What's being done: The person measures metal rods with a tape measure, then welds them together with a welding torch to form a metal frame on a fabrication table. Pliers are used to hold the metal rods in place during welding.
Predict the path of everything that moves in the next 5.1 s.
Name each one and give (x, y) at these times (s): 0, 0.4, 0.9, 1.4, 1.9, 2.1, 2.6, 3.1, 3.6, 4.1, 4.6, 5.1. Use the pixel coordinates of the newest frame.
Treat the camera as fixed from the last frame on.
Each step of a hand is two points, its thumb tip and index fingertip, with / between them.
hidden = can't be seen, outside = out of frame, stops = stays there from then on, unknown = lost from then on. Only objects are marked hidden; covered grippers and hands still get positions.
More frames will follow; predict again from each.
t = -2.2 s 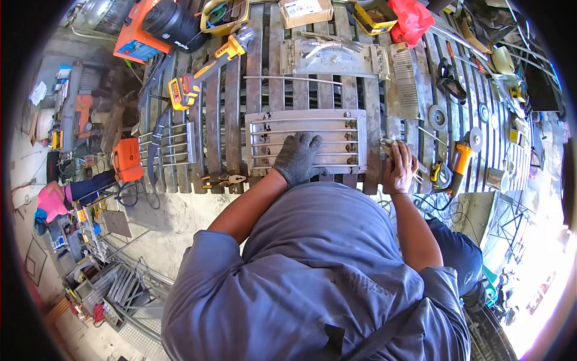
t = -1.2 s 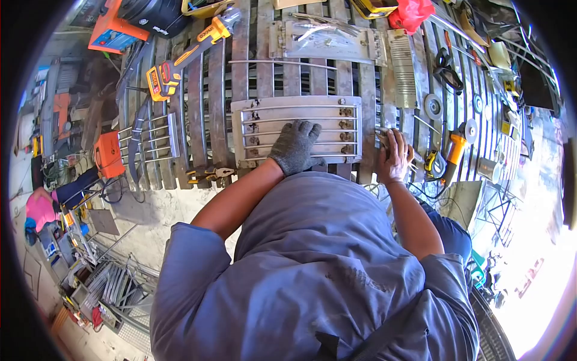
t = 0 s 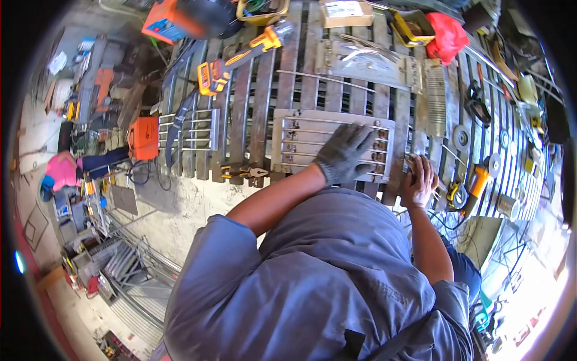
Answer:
left hand: (372, 168)/(373, 133) (361, 155)/(347, 116) (357, 177)/(353, 134) (360, 176)/(358, 135) (361, 175)/(361, 136) (361, 175)/(360, 135) (357, 174)/(352, 143) (357, 176)/(356, 145) (360, 175)/(363, 141) (368, 161)/(363, 119) (363, 162)/(361, 124) (349, 167)/(356, 131)

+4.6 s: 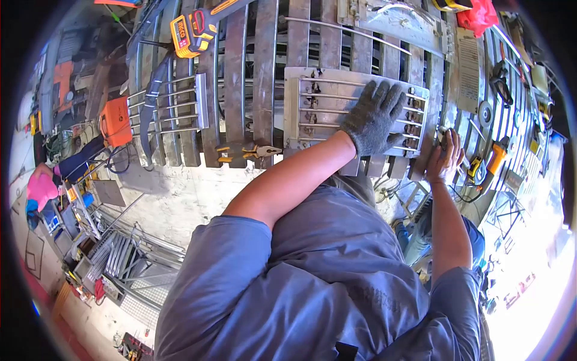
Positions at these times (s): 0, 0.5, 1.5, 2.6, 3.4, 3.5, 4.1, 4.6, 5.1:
steel rod frame with two flat end bars: (357, 115) (357, 115) (357, 115) (360, 110) (379, 122) (397, 128) (358, 100) (358, 103) (350, 100)
left hand: (400, 137)/(400, 93) (381, 142)/(393, 99) (383, 143)/(392, 100) (364, 92)/(361, 81) (394, 119)/(384, 108) (412, 129)/(402, 112) (358, 134)/(355, 111) (352, 131)/(352, 109) (357, 129)/(353, 114)
right hand: (439, 144)/(449, 129) (439, 146)/(449, 131) (437, 157)/(446, 145) (368, 174)/(370, 150) (359, 181)/(368, 149) (360, 181)/(369, 150) (415, 207)/(413, 196) (433, 181)/(433, 169) (450, 178)/(451, 166)

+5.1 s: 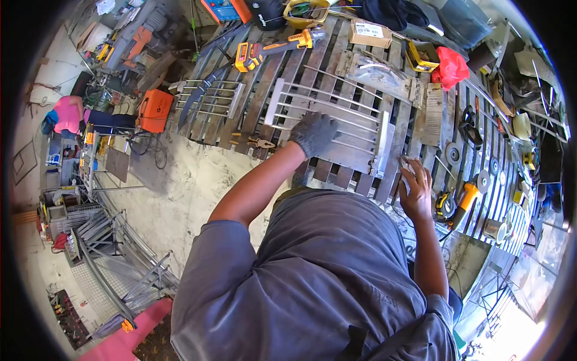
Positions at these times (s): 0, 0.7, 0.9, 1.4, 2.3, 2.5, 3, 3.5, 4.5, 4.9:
steel rod frame with two flat end bars: (330, 120) (319, 141) stops
black TIG welding torch: (212, 79) (212, 79) (212, 79) (212, 79) (219, 77) (221, 76) (164, 108) (367, 193) (436, 208) (427, 178)
thin filler wire: (317, 8) (317, 8) (317, 8) (317, 8) (317, 8) (317, 8) (317, 8) (317, 8) (318, 11) (271, 18)
left hand: (330, 137)/(329, 127) (316, 164)/(318, 149) (290, 166)/(291, 157) (248, 144)/(256, 128) (209, 82)/(198, 70) (212, 85)/(208, 81) (160, 123)/(155, 124) (302, 245)/(315, 227) (280, 15)/(283, 18) (273, 10)/(278, 9)
right hand: (404, 183)/(404, 169) (400, 194)/(399, 179) (397, 192)/(396, 179) (384, 202)/(383, 189) (325, 246)/(332, 231) (324, 250)/(333, 237) (338, 240)/(345, 224) (348, 194)/(345, 203) (420, 201)/(448, 206) (395, 178)/(403, 180)

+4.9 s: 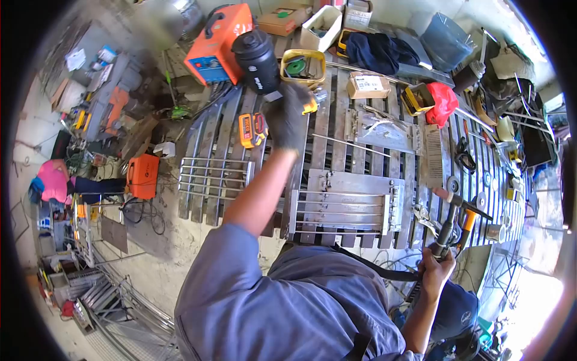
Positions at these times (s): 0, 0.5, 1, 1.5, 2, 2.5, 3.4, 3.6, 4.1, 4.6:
black TIG welding torch: (444, 235) (411, 295) (361, 356) (325, 336) (368, 251) (335, 234) (331, 230) (331, 231) (327, 237) (323, 239)
thin filler wire: (287, 97) (363, 354) outside (281, 353) (284, 299) (291, 275) (293, 269) (293, 270) (294, 275) (295, 275)
left hand: (289, 89)/(293, 85) (349, 344)/(350, 336) (307, 360)/(316, 350) (297, 333)/(302, 326) (290, 269)/(293, 256) (293, 258)/(289, 249) (294, 256)/(292, 248) stops
right hand: (424, 249)/(430, 248) (389, 287)/(387, 276) (342, 337)/(340, 333) (314, 327)/(321, 317) (369, 262)/(381, 242) (343, 243)/(350, 222) (338, 239)/(345, 219) (338, 241)/(345, 222) (334, 244)/(342, 225) (330, 245)/(337, 226)

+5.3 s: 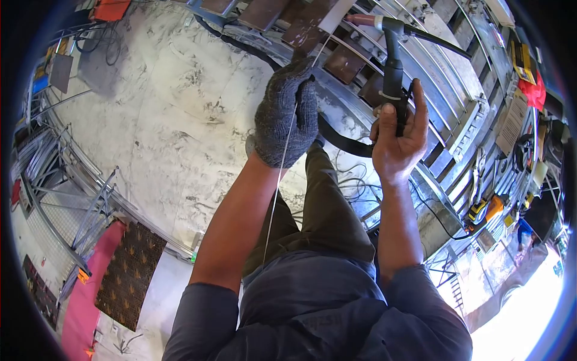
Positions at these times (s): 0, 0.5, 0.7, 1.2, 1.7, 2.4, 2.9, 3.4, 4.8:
black TIG welding torch: (393, 79) (392, 80) (392, 81) (394, 81) (389, 82) (390, 81) (391, 89) (384, 103) (383, 93)
thin filler wire: (289, 135) (290, 136) (290, 136) (291, 124) (290, 125) (289, 127) (284, 136) (277, 135) (274, 143)
left hand: (305, 84)/(309, 65) (310, 88)/(310, 64) (309, 87)/(310, 64) (309, 86)/(311, 66) (307, 85)/(310, 63) (305, 85)/(308, 71) (300, 104)/(301, 80) (293, 103)/(297, 82) (291, 105)/(295, 82)
right hand: (385, 107)/(414, 84) (383, 107)/(412, 83) (382, 108)/(409, 83) (384, 108)/(417, 86) (380, 108)/(408, 88) (387, 109)/(409, 80) (383, 117)/(412, 96) (376, 130)/(403, 107) (375, 121)/(403, 96)

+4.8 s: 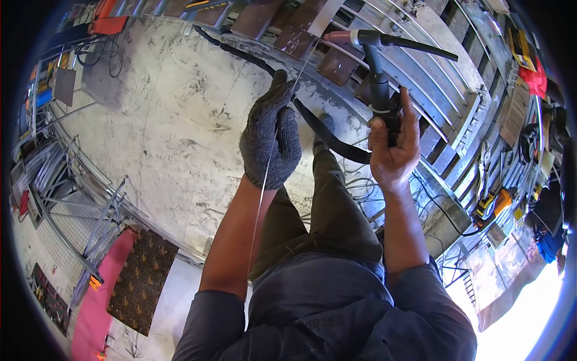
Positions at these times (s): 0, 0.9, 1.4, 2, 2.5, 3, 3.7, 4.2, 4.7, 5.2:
black TIG welding torch: (380, 92) (379, 93) (380, 94) (379, 96) (379, 96) (378, 96) (425, 129) (425, 125) hidden hidden
thin filler wire: (272, 149) (273, 149) (273, 150) (273, 150) (272, 150) (272, 151) (201, 158) (139, 58) outside hidden
left hand: (286, 111)/(288, 88) (286, 108)/(289, 89) (287, 110)/(289, 88) (286, 109)/(288, 88) (286, 108)/(288, 87) (286, 108)/(287, 88) (213, 137)/(224, 134) (156, 90)/(148, 97) outside unknown
right hand: (373, 121)/(399, 93) (372, 121)/(393, 91) (371, 121)/(402, 95) (375, 119)/(397, 92) (370, 122)/(401, 96) (372, 121)/(397, 94) (416, 150)/(444, 130) (407, 166)/(450, 119) unknown

